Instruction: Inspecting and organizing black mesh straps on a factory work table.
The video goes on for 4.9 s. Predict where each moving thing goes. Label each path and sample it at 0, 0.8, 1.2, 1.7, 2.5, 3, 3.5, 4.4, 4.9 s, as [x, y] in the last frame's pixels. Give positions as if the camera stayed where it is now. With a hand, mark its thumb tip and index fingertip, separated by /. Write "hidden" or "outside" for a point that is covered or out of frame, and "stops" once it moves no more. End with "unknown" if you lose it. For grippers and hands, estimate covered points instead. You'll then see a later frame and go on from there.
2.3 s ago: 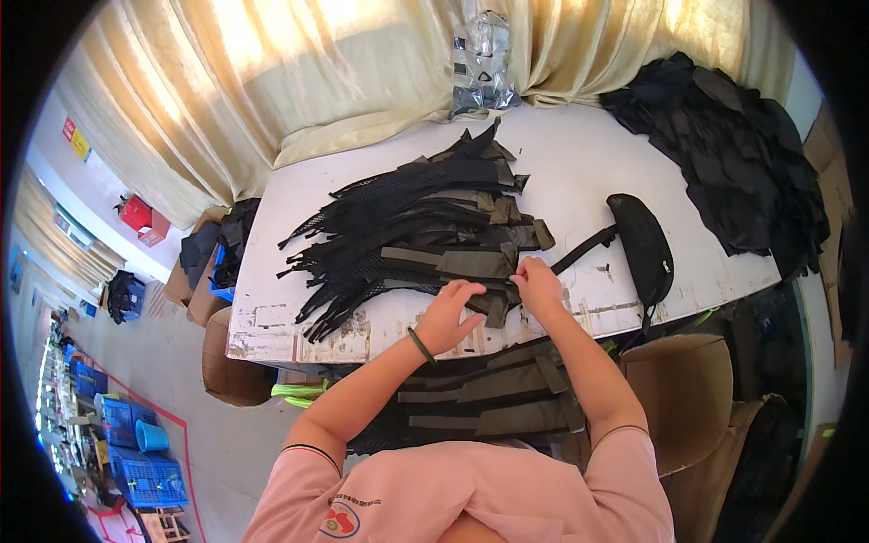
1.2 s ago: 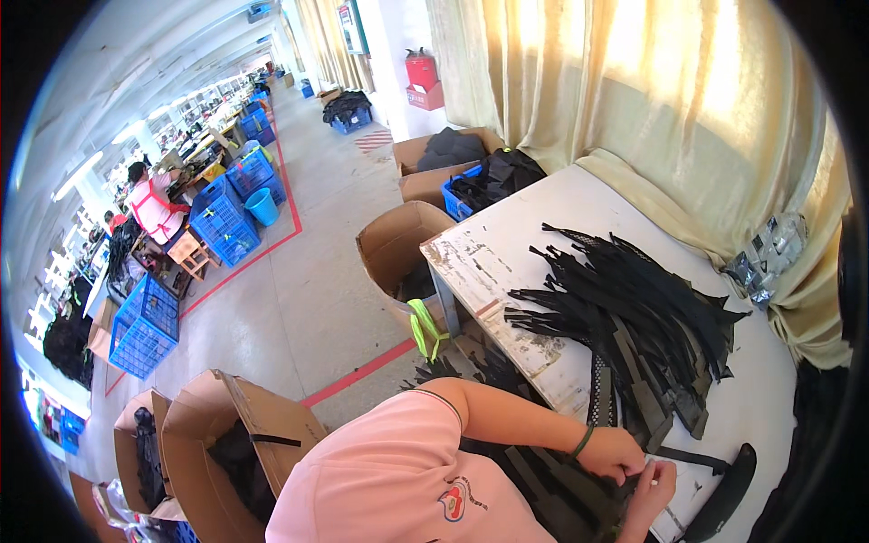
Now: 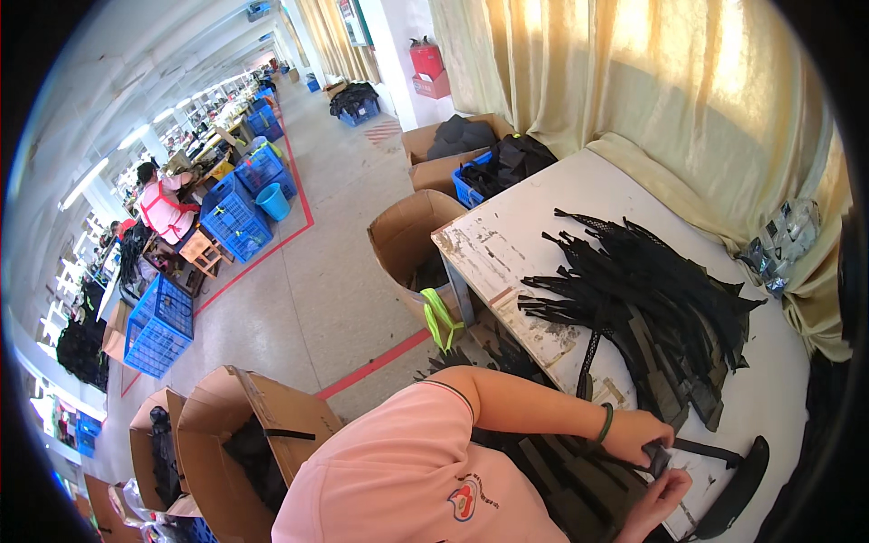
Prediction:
black mesh strap with olive panel: [631, 445] [598, 475] [608, 474] [608, 474] hidden hidden hidden hidden hidden
black mesh strap with olive panel: [660, 388] [660, 388] [664, 389] [671, 390] [645, 451] [623, 449] [614, 468] [616, 454] [613, 448]
left hand: [647, 471]/[659, 460] [531, 430]/[534, 412] [544, 432]/[550, 412] [641, 431]/[651, 421] [655, 451]/[658, 441] [639, 443]/[639, 433] [617, 467]/[618, 456] [634, 438]/[644, 441] [638, 437]/[627, 445]
right hand: [669, 474]/[671, 474] [643, 528]/[646, 533] [671, 428]/[675, 438] [666, 420]/[673, 432] [655, 463]/[677, 454] [649, 452]/[656, 443] [671, 463]/[658, 469] [635, 478]/[631, 468] [644, 470]/[649, 466]

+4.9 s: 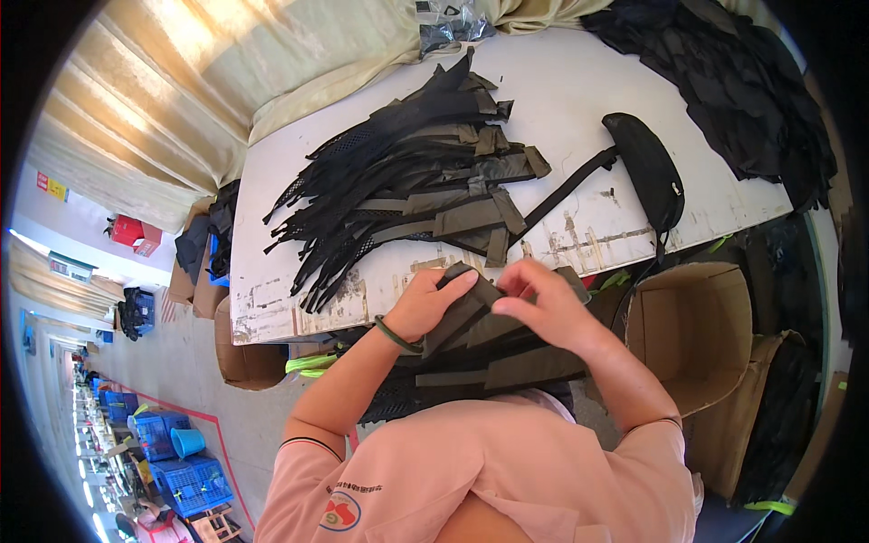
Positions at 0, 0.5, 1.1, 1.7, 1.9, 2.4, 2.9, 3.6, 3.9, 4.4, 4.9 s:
black mesh strap with olive panel: [459, 315] [468, 319] [491, 329] [495, 330] [495, 330] hidden hidden hidden hidden hidden hidden
black mesh strap with olive panel: [455, 221] [455, 221] [455, 221] [459, 220] [447, 230] [478, 292] [473, 327] [462, 316] [464, 312] [467, 308] [488, 340]
left hand: [472, 277]/[479, 288] [479, 292]/[488, 297] [497, 334]/[496, 327] [481, 347]/[457, 328] [469, 286]/[456, 265] [504, 274]/[493, 271] [503, 322]/[493, 316] [475, 283]/[486, 272] [493, 295]/[494, 285] [481, 261]/[493, 289] [515, 363]/[524, 320]
right hand: [513, 288]/[514, 279] [504, 308]/[503, 292] [510, 283]/[519, 291] [512, 213]/[528, 210] [504, 230]/[518, 229] [522, 273]/[520, 250] [518, 268]/[530, 273] [513, 303]/[503, 297] [526, 281]/[525, 274] [550, 263]/[552, 256] [482, 212]/[502, 207]

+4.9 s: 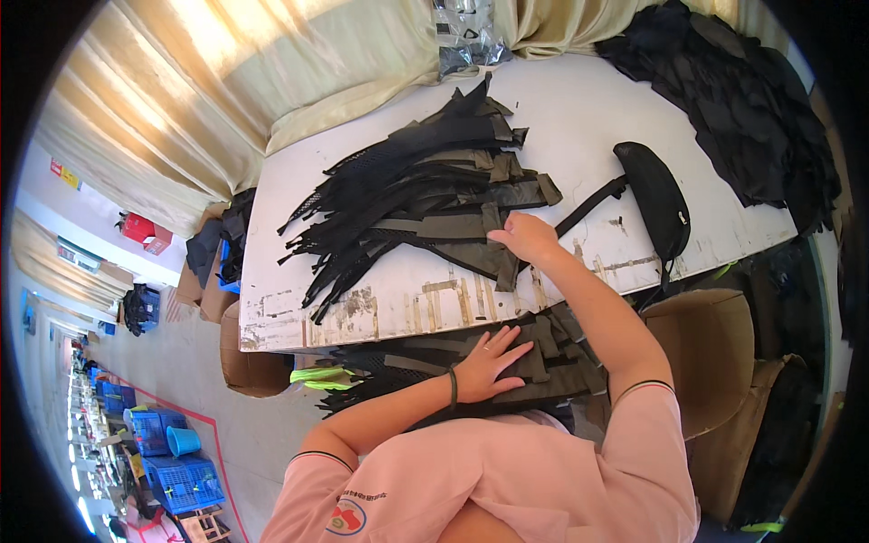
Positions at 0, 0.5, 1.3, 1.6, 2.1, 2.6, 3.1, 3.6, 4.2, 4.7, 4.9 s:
black mesh strap with olive panel: [445, 225] [453, 263] [472, 327] [478, 334] [480, 328] [483, 328] [488, 343] [507, 350] hidden hidden hidden
black mesh strap with olive panel: hidden [461, 247] [461, 247] [461, 247] [461, 247] [461, 247] [461, 247] [467, 245] [484, 321] [479, 333] [483, 343]
left hand: [520, 384]/[530, 343] [475, 262]/[474, 236] [521, 313]/[504, 309] [518, 333]/[506, 328] [503, 311]/[511, 303] [512, 319]/[513, 306] [512, 317]/[510, 326] unknown
right hand: [495, 236]/[514, 232] [512, 291]/[517, 288] [529, 309]/[530, 301] [535, 296]/[543, 301] [526, 326]/[516, 319] [538, 304]/[542, 295] [540, 324]/[539, 315] [520, 265]/[532, 252] [543, 313]/[551, 292] [530, 318]/[534, 310] [537, 299]/[546, 304]

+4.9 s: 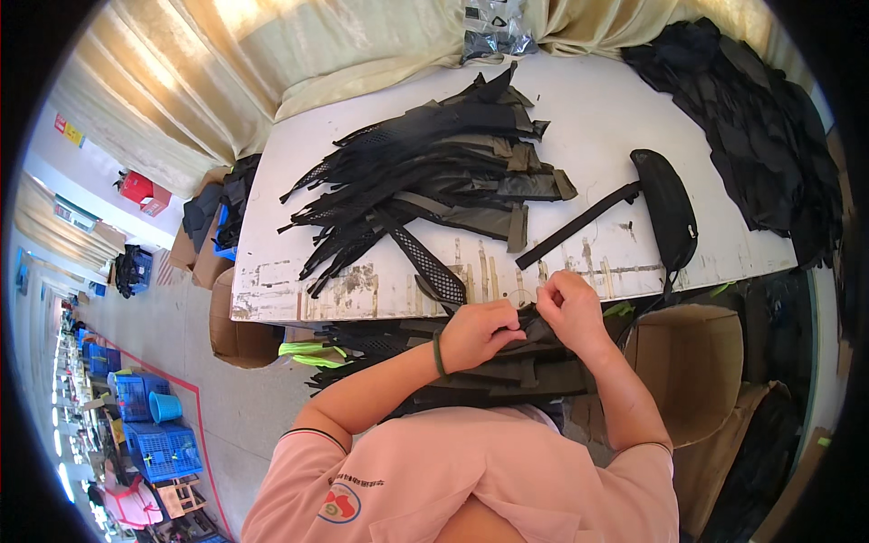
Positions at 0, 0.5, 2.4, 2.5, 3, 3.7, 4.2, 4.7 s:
black mesh strap with olive panel: [486, 333] [489, 322] [503, 346] [503, 346] hidden hidden hidden hidden
black mesh strap with olive panel: [471, 217] [471, 217] [477, 218] [471, 221] [492, 308] [483, 320] [489, 334] [491, 321]
left hand: [522, 339]/[511, 330] [506, 309]/[515, 300] [451, 377]/[431, 359] [451, 353]/[438, 337] [523, 310]/[517, 301] [508, 302]/[501, 300] [513, 337]/[505, 330] [500, 313]/[507, 304]
right hand: [543, 293]/[552, 299] [537, 325]/[529, 322] [519, 243]/[537, 249] [514, 248]/[526, 250] [554, 307]/[571, 294] [524, 313]/[525, 288] [526, 294]/[537, 295] [530, 305]/[521, 298]

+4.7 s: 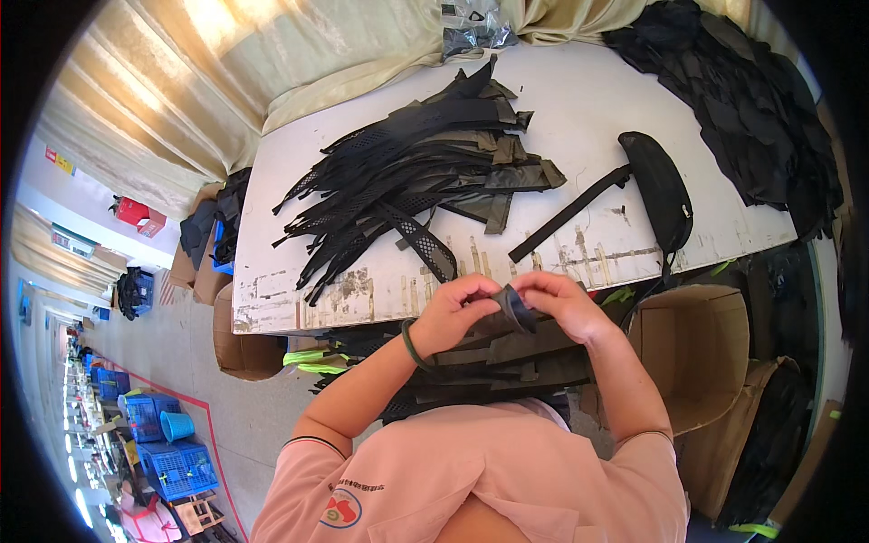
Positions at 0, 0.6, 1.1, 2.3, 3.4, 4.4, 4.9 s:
black mesh strap with olive panel: [482, 316] [470, 321] [511, 303] hidden hidden hidden hidden
black mesh strap with olive panel: [467, 206] [467, 206] [467, 206] [488, 278] [497, 320] stops
left hand: [494, 308]/[501, 298] [500, 315]/[498, 304] [450, 349]/[437, 327] [499, 273]/[506, 244] [525, 309]/[518, 302] [510, 296]/[521, 290] [516, 290]/[523, 295]
right hand: [524, 298]/[514, 292] [558, 276]/[560, 268] [588, 287]/[604, 290] [537, 317]/[528, 306] [543, 296]/[544, 286] [544, 315]/[538, 312] [530, 316]/[539, 285]

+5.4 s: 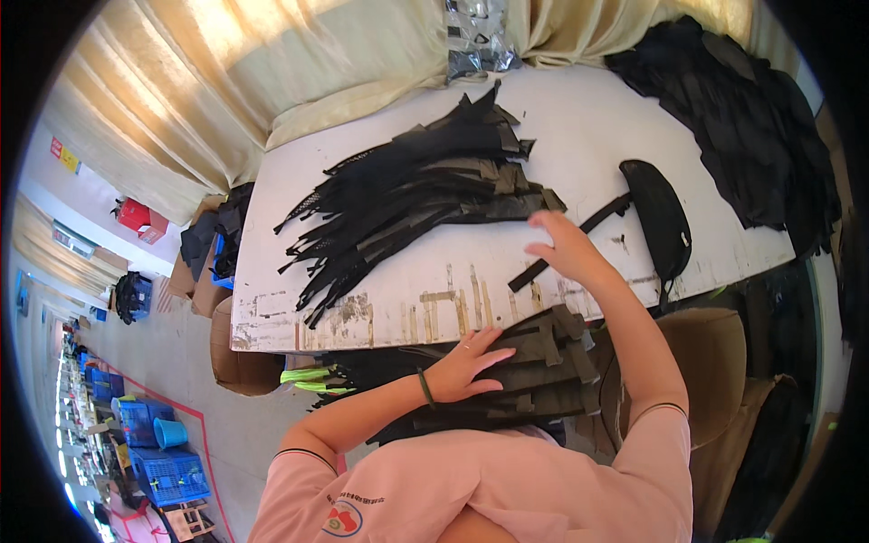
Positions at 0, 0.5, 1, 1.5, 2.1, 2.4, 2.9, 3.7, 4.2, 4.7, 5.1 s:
pile of black mesh straps: [410, 206] [412, 216] [417, 228] [420, 240] stops
bunch of black mesh straps: [407, 160] [407, 160] [421, 165] [421, 154] [426, 240] [428, 246] [428, 262] [423, 276] stops
bunch of black and olive mesh straps: hidden [436, 124] [436, 124] [436, 124] [436, 124] [436, 124] [436, 124] [435, 159] [434, 165] [450, 142] [453, 251]
left hand: [498, 387]/[513, 350] [397, 261]/[388, 223] [429, 195]/[415, 138] [411, 161]/[416, 134] [406, 244]/[420, 212] [411, 262]/[425, 218] [435, 299]/[436, 266] [399, 189]/[393, 164] [393, 189]/[394, 172] [385, 169]/[387, 132] [417, 278]/[405, 238]
right hand: [529, 252]/[534, 225] [489, 219]/[469, 190] [502, 254]/[474, 227] [499, 257]/[473, 228] [497, 267]/[490, 238] [512, 300]/[503, 266] [474, 297]/[462, 242] [473, 290]/[459, 253] [472, 285]/[459, 252] [474, 281]/[460, 250] [483, 325]/[473, 300]

